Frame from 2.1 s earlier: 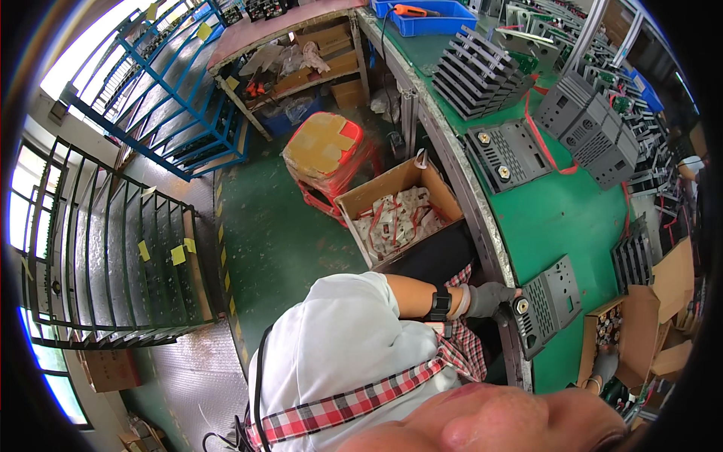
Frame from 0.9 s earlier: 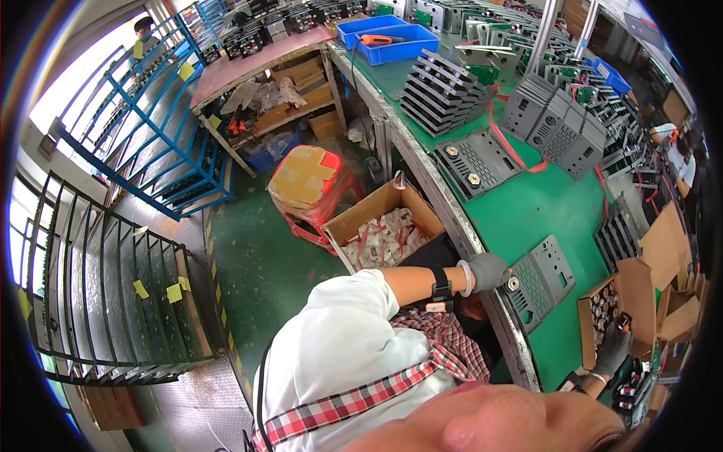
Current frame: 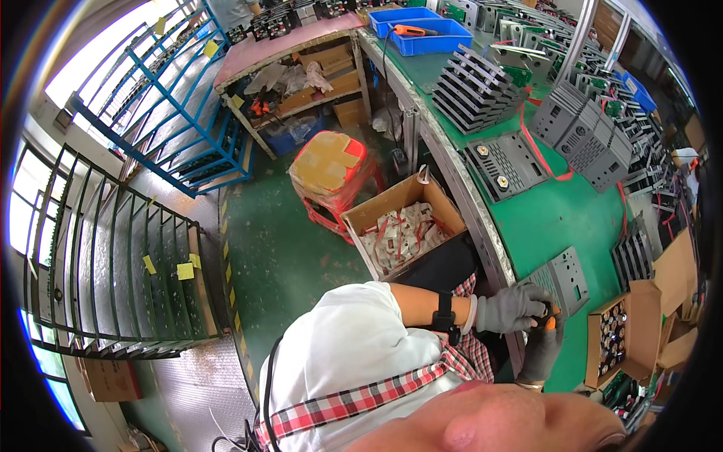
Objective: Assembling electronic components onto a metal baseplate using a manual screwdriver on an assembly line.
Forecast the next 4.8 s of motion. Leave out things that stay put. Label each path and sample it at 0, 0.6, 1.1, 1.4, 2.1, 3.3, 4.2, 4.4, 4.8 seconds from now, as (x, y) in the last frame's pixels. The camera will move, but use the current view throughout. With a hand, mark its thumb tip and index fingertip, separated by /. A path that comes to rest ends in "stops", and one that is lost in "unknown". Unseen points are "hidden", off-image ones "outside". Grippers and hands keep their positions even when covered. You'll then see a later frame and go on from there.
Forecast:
grey perforated metal baseplate: (556, 286) (556, 286) (556, 286) (556, 286) (556, 286) (556, 286) (556, 286) (556, 286) (539, 291)
black round socket with nut: (548, 311) (539, 314) (540, 312) (541, 313) (535, 323) (522, 313) (517, 312) (513, 320) (498, 304)
left hand: (531, 326)/(540, 315) (537, 310)/(529, 310) (536, 308)/(531, 311) (536, 310)/(532, 313) (535, 316)/(535, 331) (523, 304)/(528, 318) (519, 300)/(527, 308) (516, 308)/(521, 317) (499, 298)/(504, 306)
right hand: (555, 322)/(549, 302) (533, 319)/(546, 308) (538, 317)/(548, 307) (540, 318)/(549, 309) (540, 327)/(552, 320) (517, 323)/(530, 309) (512, 323)/(524, 304) (533, 316)/(545, 301) (519, 302)/(523, 287)

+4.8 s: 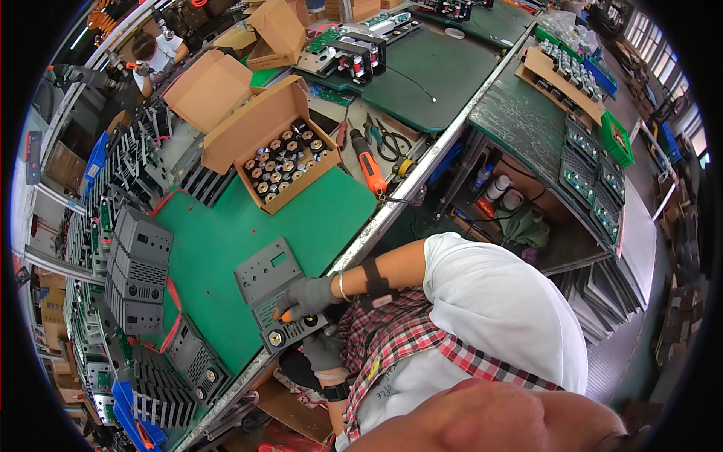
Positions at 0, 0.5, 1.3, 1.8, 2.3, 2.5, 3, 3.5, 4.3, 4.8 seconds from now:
grey perforated metal baseplate: (276, 293) (274, 287) (272, 284) (273, 283) (274, 280) (274, 283) (278, 282) (272, 286) (262, 295) (258, 300)
dark green pallet with assembly: (427, 75) (427, 75) (427, 75) (427, 75) (427, 75) (427, 75) (427, 75) (427, 73) (445, 53) (484, 17)
left hand: (304, 324)/(308, 313) (300, 333)/(305, 311) (303, 329)/(305, 307) (298, 326)/(304, 304) (303, 325)/(310, 303) (303, 326)/(309, 305) (302, 325)/(312, 310) (297, 320)/(318, 321) (284, 255)/(308, 264) (287, 276)/(307, 284)
right hand: (292, 318)/(279, 315) (295, 312)/(281, 311) (318, 315)/(308, 320) (315, 310)/(309, 303) (305, 304)/(303, 295) (306, 306)/(302, 295) (344, 193)/(335, 186) (420, 125)/(419, 115) (450, 88)/(450, 81) (408, 133)/(399, 126)

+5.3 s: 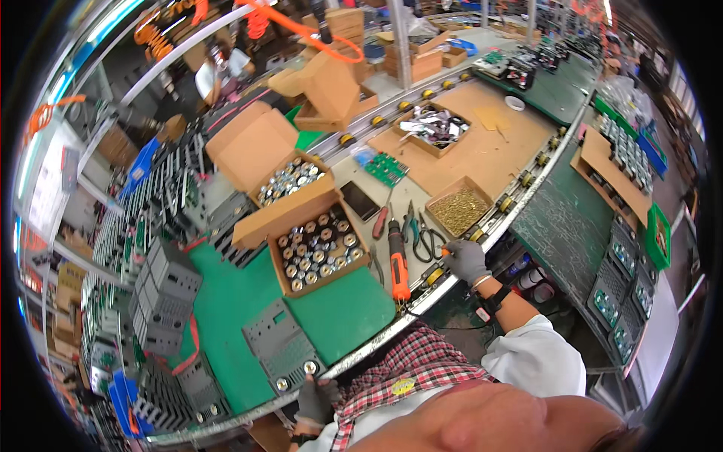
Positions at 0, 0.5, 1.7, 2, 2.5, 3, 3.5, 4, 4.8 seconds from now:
grey perforated metal baseplate: (282, 345) (287, 349) (201, 388) (196, 388) (201, 393) stops
black round socket with nut: (311, 367) (313, 369) (213, 401) (208, 403) (208, 405) stops
grey perforated metal baseplate: hidden hidden hidden hidden (157, 328) (150, 312) (148, 296) (253, 358) (286, 360)
left hand: (305, 374)/(324, 385) (313, 381)/(316, 380) (205, 405)/(216, 408) (202, 408)/(218, 411) (167, 323)/(161, 322) (155, 314)/(152, 310) (147, 293)/(140, 291) (255, 388)/(253, 389) (321, 378)/(313, 365)
right hand: (447, 255)/(446, 249) (453, 245)/(453, 238) (458, 237)/(456, 229) (421, 245)/(416, 235) (336, 260)/(331, 240) (336, 268)/(330, 246) (330, 267)/(327, 244) (330, 252)/(323, 234) (314, 321)/(290, 309)

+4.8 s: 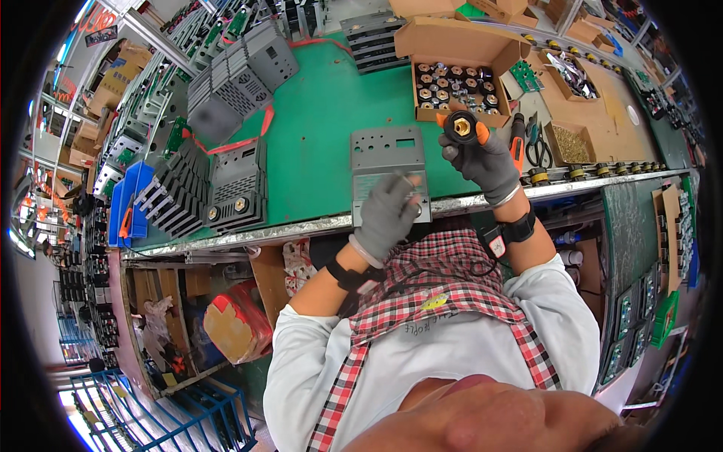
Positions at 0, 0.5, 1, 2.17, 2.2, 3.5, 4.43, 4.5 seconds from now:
grey perforated metal baseplate: (389, 169) (397, 161) (397, 161) (383, 192) (384, 193) (384, 180) stops
black round socket with nut: (460, 127) (387, 195) (387, 208) (372, 229) (373, 230) hidden (381, 209) (384, 203)
left hand: (418, 205)/(420, 186) (382, 196)/(395, 182) (375, 205)/(395, 199) (373, 238)/(376, 229) (377, 240)/(380, 229) (355, 219)/(375, 213) (399, 229)/(381, 204) (399, 227)/(379, 202)
right hand: (484, 126)/(452, 108) (385, 207)/(387, 188) (390, 210)/(385, 191) (382, 219)/(375, 210) (382, 222)/(374, 213) (380, 223)/(369, 215) (393, 204)/(391, 194) (401, 201)/(397, 192)

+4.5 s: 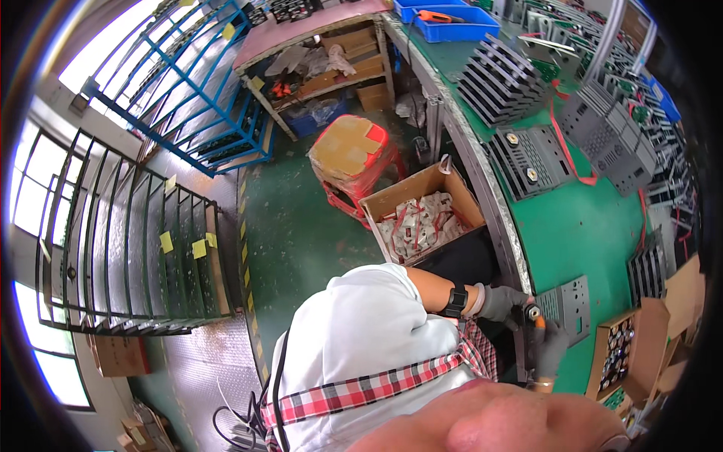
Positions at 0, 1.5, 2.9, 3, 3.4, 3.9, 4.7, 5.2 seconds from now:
grey perforated metal baseplate: (559, 313) (560, 314) (559, 317) (559, 318) (559, 316) (555, 294) (565, 290) (565, 290)
black round socket with nut: (533, 312) (534, 310) (533, 313) (534, 313) (534, 312) (529, 293) (536, 289) (542, 286)
left hand: (511, 328)/(532, 305) (524, 319)/(527, 312) (527, 316)/(531, 312) (533, 305)/(531, 314) (533, 297)/(534, 311) (517, 289)/(514, 283) (554, 308)/(559, 302) (543, 353)/(560, 355)
right hand: (539, 330)/(546, 324) (609, 329)/(614, 318) (608, 335)/(610, 329) (609, 336)/(610, 330) (614, 337)/(613, 332) (610, 361)/(613, 355) (561, 368)/(583, 353) (551, 371)/(577, 347)

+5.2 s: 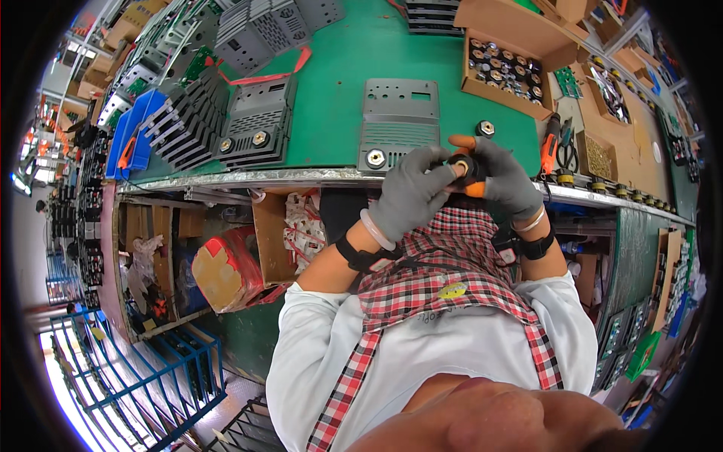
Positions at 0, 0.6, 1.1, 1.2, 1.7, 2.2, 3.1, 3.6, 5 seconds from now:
grey perforated metal baseplate: (400, 124) (400, 124) (400, 124) (400, 124) (400, 124) (400, 124) (400, 124) (398, 134) (396, 140)
black round socket with nut: (462, 171) (440, 165) (428, 162) (428, 163) (428, 171) (427, 170) (423, 172) (429, 183) (420, 179)
left hand: (446, 185)/(456, 167) (417, 162)/(438, 163) (414, 155)/(436, 162) (415, 154)/(434, 162) (415, 158)/(434, 167) (415, 164)/(434, 169) (407, 162)/(430, 165) (420, 176)/(434, 178) (427, 189)/(426, 179)
right hand: (467, 190)/(456, 143) (441, 163)/(442, 147) (438, 159)/(430, 145) (440, 161)/(427, 145) (442, 166)/(428, 154) (444, 165)/(423, 152) (437, 169)/(423, 154) (428, 150)/(411, 144) (429, 178)/(409, 170)

